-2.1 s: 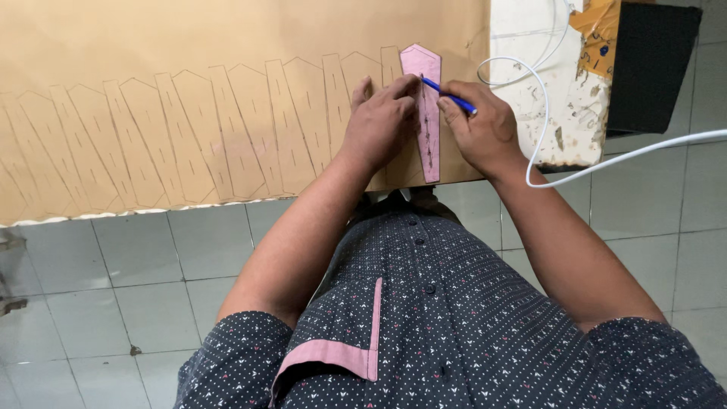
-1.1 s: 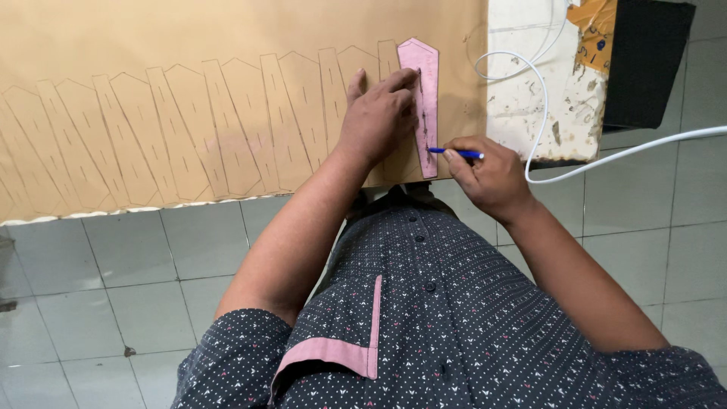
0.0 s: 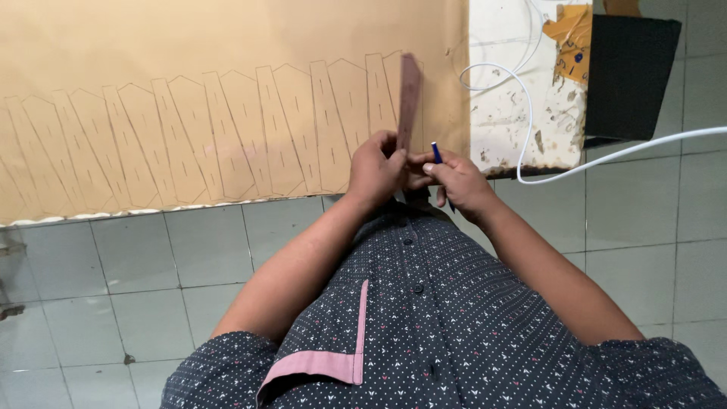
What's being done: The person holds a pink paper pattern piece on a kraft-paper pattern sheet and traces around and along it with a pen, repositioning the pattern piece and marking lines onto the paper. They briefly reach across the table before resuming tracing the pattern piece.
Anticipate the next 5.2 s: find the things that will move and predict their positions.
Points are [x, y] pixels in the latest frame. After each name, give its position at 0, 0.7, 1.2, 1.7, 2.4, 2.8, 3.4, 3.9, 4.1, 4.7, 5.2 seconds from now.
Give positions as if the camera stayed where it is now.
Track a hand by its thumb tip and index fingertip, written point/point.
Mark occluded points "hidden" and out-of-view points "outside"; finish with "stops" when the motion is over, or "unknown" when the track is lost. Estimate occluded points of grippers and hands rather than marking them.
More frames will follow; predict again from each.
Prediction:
pink paper pattern piece: [408, 108] [443, 126] [442, 123] [438, 122] [268, 144] [130, 189] outside outside stops
blue pen: [440, 162] [471, 142] [470, 134] [466, 128] [310, 132] [185, 165] [46, 130] outside [18, 129] [0, 200] [30, 177]
left hand: [404, 149]/[403, 138] [427, 179]/[436, 173] unknown
right hand: [431, 164]/[419, 161] [447, 148]/[461, 143] [449, 143]/[464, 136] [446, 143]/[456, 135] [298, 148]/[297, 144] [178, 180]/[185, 179] [39, 146]/[47, 140] outside [5, 142]/[24, 131] outside [19, 182]/[29, 159]

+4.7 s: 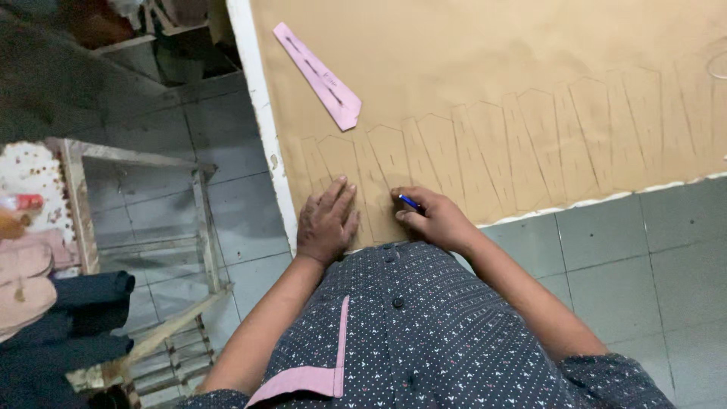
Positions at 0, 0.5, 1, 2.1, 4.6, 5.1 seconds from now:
blue pen: [410, 203] [455, 174] [505, 140] [644, 102] outside [675, 95]
left hand: [356, 214]/[352, 187] [344, 213]/[340, 188] [332, 210]/[329, 189] [319, 214]/[315, 195] unknown
right hand: [401, 217]/[396, 194] [445, 180]/[452, 155] [496, 146]/[510, 125] [625, 96]/[656, 80] outside [662, 95]/[678, 81]

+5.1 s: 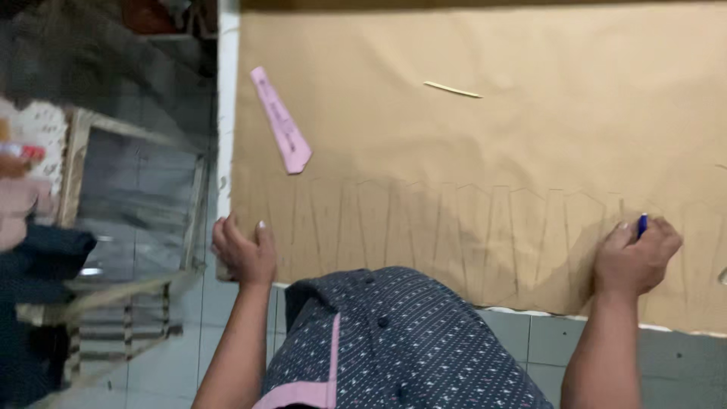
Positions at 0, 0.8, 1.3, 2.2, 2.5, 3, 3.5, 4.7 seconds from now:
blue pen: [642, 226] [376, 191] [337, 158] [333, 160] stops
left hand: [264, 223]/[230, 209] [282, 215]/[279, 188] [297, 162]/[302, 134] stops
right hand: [628, 221]/[649, 212] [364, 191]/[371, 171] [322, 163]/[329, 143] [321, 170]/[326, 141] stops

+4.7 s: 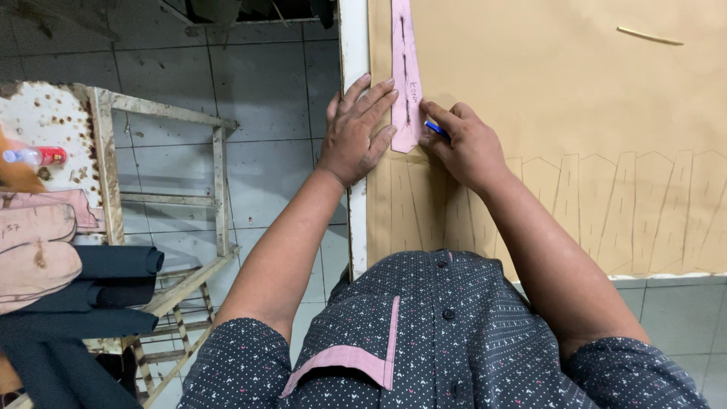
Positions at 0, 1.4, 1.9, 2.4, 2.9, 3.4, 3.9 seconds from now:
blue pen: [437, 131] [396, 115] [410, 54] outside outside [459, 119] [457, 143]
left hand: [393, 132]/[395, 94] [432, 163]/[433, 145] [407, 117]/[406, 79] [402, 111]/[406, 84] [397, 110]/[404, 81] [402, 128]/[406, 79] [401, 127]/[402, 82]
right hand: [424, 139]/[424, 103] [385, 122]/[400, 120] unknown

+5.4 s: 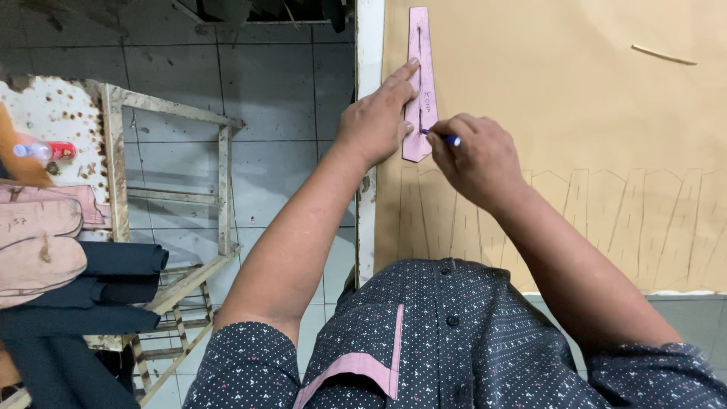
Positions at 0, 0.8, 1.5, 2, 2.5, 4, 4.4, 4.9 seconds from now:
pink paper pattern piece: [420, 91] [421, 91] [419, 91] [413, 90] [476, 95] [443, 85] stops
blue pen: [443, 137] [455, 35] [461, 91] [456, 89] [512, 62] [479, 70] [481, 69] [485, 73]
left hand: [408, 128]/[411, 97] [408, 130]/[411, 101] [406, 132]/[406, 73] [405, 134]/[393, 55] [406, 116]/[405, 72] [433, 123]/[429, 74] stops
right hand: [434, 133]/[438, 128] [444, 33]/[449, 26] [437, 92]/[433, 93] [419, 96]/[424, 97] [473, 66]/[478, 54] [445, 82]/[459, 59] [447, 81]/[462, 58] [455, 90]/[459, 61]

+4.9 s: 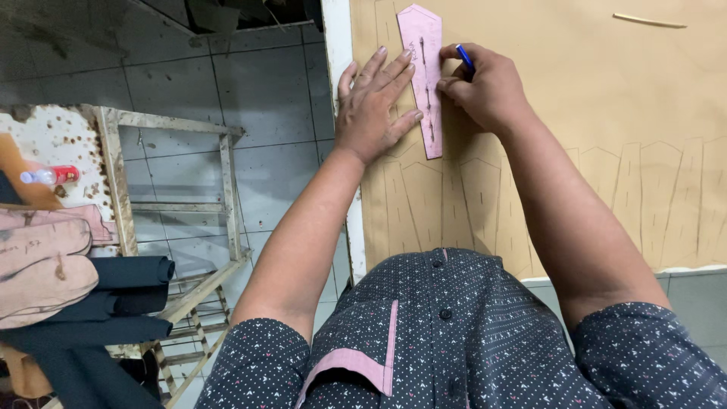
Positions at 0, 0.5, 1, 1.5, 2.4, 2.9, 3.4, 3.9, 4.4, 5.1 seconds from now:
blue pen: [466, 59] [463, 66] [460, 70] [460, 72] [467, 33] outside outside [476, 23] [476, 166] [444, 112]
left hand: [421, 115]/[413, 69] [421, 116]/[413, 70] [422, 117]/[413, 69] [420, 116]/[412, 69] [424, 124]/[416, 70] [428, 128]/[418, 75] [427, 127]/[418, 72] [426, 124]/[416, 71] [422, 124]/[415, 75] [390, 71]/[418, 66]
right hand: [437, 79]/[439, 49] [437, 94]/[438, 48] [436, 94]/[434, 48] [437, 95]/[434, 48] [444, 38]/[443, 31] outside outside [463, 14]/[468, 19] [468, 166]/[470, 163] [433, 113]/[437, 106]

